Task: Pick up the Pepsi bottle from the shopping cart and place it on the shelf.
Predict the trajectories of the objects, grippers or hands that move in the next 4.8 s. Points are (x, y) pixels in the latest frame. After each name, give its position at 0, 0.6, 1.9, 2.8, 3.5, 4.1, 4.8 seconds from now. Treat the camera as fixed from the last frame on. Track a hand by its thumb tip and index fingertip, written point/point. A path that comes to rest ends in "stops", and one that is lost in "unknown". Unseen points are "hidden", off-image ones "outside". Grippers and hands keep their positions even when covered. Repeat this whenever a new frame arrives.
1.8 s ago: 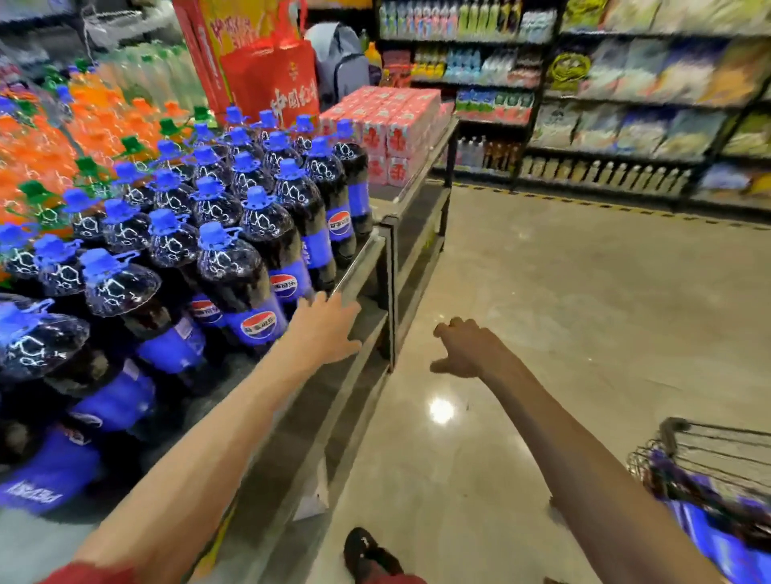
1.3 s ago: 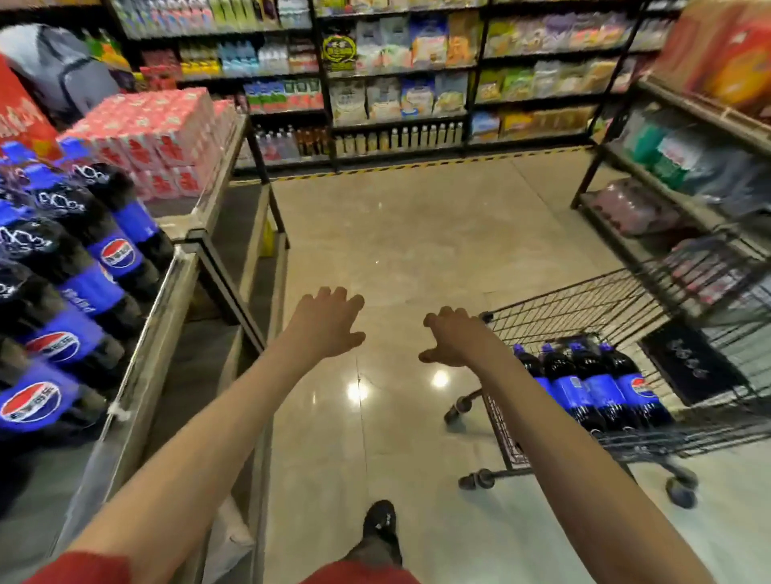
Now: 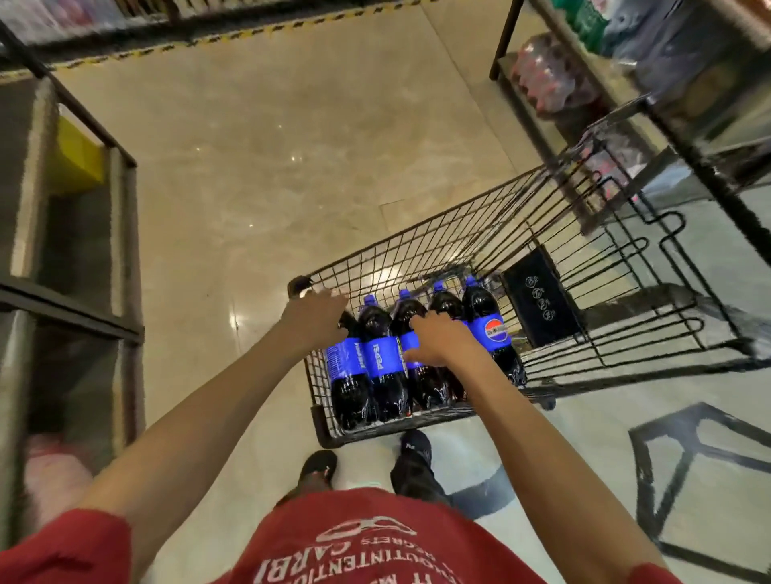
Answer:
large Pepsi bottle: (347, 365) (347, 365) (344, 357) (352, 350) (340, 315) (239, 321) outside
left hand: (346, 329)/(341, 302) (355, 327)/(341, 315) (361, 324)/(326, 311) (374, 327)/(338, 302) (350, 297)/(301, 269) (248, 296)/(128, 278) outside
right hand: (407, 354)/(417, 325) (398, 370)/(403, 349) (338, 383)/(364, 369) (336, 390)/(355, 373) (343, 370)/(363, 325) (277, 390)/(280, 317) outside/(53, 515)

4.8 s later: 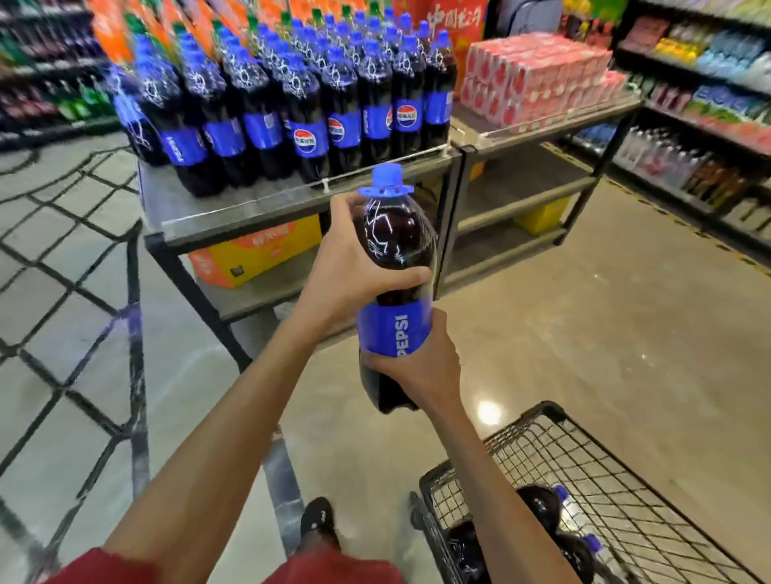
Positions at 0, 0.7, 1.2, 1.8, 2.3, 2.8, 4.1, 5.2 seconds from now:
large Pepsi bottle: (394, 295) (212, 206) (203, 177) (230, 134) (235, 116) (249, 114) (267, 127) (270, 126)
left hand: (421, 276)/(371, 208) (218, 178)/(170, 122) (209, 154)/(159, 106) (239, 112)/(198, 75) (240, 95)/(207, 59) (251, 103)/(223, 68) (259, 121)/(244, 83) (263, 119)/(247, 83)
right hand: (361, 354)/(412, 319) (196, 266)/(245, 227) (193, 232)/(232, 199) (223, 180)/(250, 156) (227, 157)/(254, 136) (241, 155)/(265, 133) (257, 163)/(292, 148) (257, 159)/(293, 150)

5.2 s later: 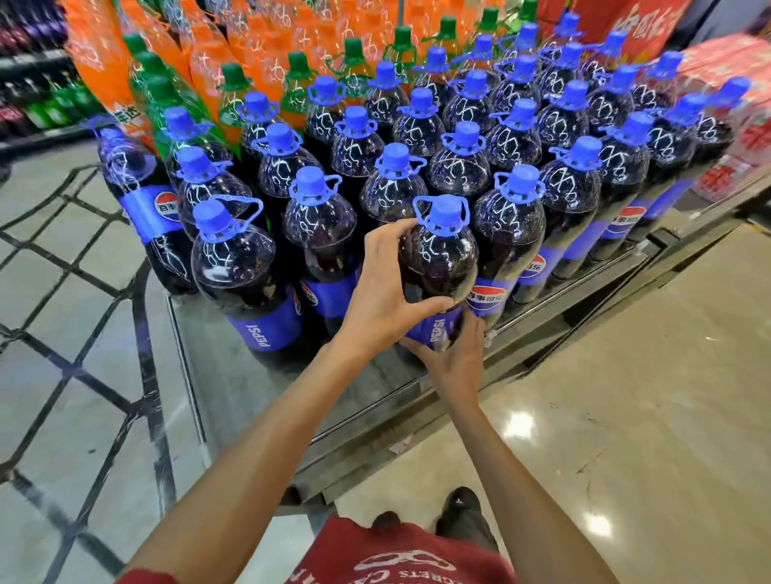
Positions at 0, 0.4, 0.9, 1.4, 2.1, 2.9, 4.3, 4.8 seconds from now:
left hand: (449, 304)/(411, 225) (429, 305)/(405, 240) (446, 341)/(435, 306) (652, 533)/(667, 461) outside outside outside outside
right hand: (401, 337)/(454, 305) (414, 339)/(456, 305) (491, 389)/(505, 359) outside outside outside outside outside

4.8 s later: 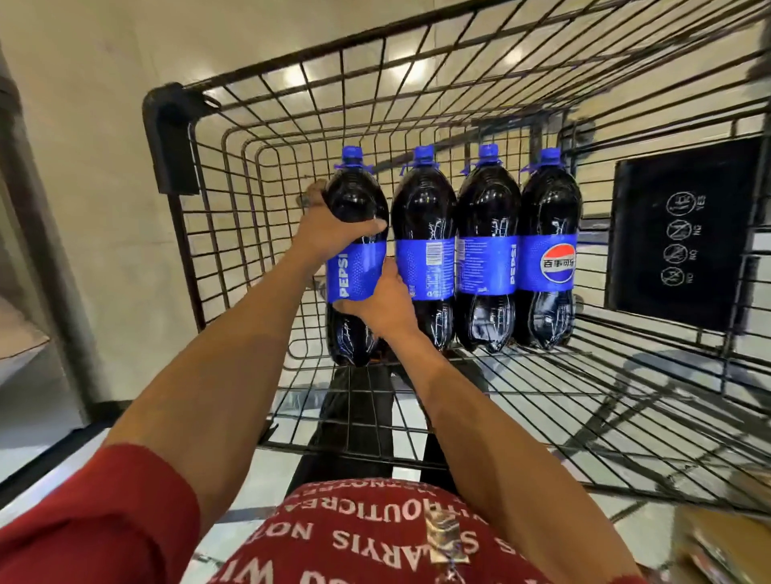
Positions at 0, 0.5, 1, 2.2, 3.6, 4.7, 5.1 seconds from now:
left hand: (384, 229)/(338, 198) (373, 222)/(326, 197) (363, 226)/(312, 187) unknown

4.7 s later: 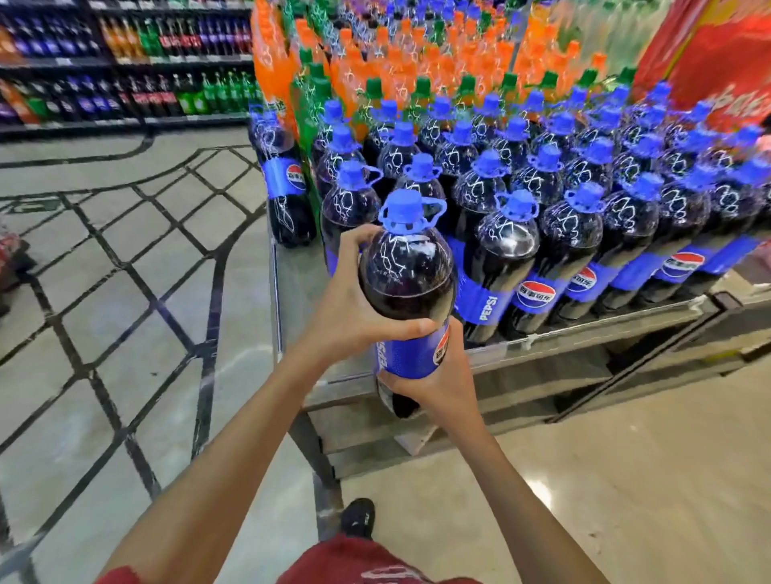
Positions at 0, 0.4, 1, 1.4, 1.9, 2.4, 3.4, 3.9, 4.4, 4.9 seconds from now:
large Pepsi bottle: (410, 307) (409, 270) (419, 274) (421, 282) (427, 281) (437, 278) (427, 277) (427, 277) hidden hidden
left hand: (430, 326)/(387, 238) (412, 283)/(389, 201) (415, 291)/(399, 215) (416, 299)/(404, 224) (420, 296)/(415, 218) (430, 290)/(422, 219) (424, 346)/(431, 308) outside/(634, 551) outside unknown
right hand: (378, 375)/(426, 321) (377, 318)/(418, 276) (386, 317)/(436, 282) (388, 321)/(438, 290) (389, 315)/(443, 290) (397, 314)/(453, 300) (449, 378)/(479, 345) outside outside unknown

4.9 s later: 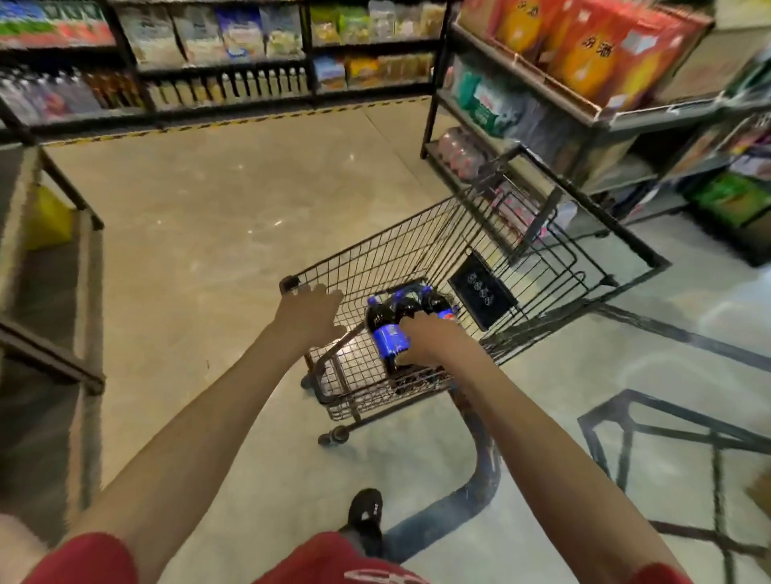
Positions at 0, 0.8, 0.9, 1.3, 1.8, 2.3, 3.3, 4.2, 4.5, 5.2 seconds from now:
large Pepsi bottle: (389, 338) (389, 338) (389, 338) (389, 338) (389, 338) (389, 335) (386, 321) (399, 252) (381, 243) (173, 397)
left hand: (345, 327)/(336, 299) (412, 290)/(395, 278) (410, 295)/(394, 284) (401, 303)/(386, 299) (390, 314)/(375, 315) (396, 316)/(362, 314) (393, 307)/(363, 302) (411, 241)/(358, 227) (396, 224)/(327, 214) (208, 343)/outside
right hand: (399, 358)/(406, 328) (443, 309)/(438, 292) (442, 310)/(436, 295) (430, 323)/(431, 317) (398, 343)/(403, 338) (389, 358)/(405, 345) (384, 347)/(396, 330) (414, 298)/(407, 259) (398, 296)/(381, 244) (250, 469)/(186, 370)

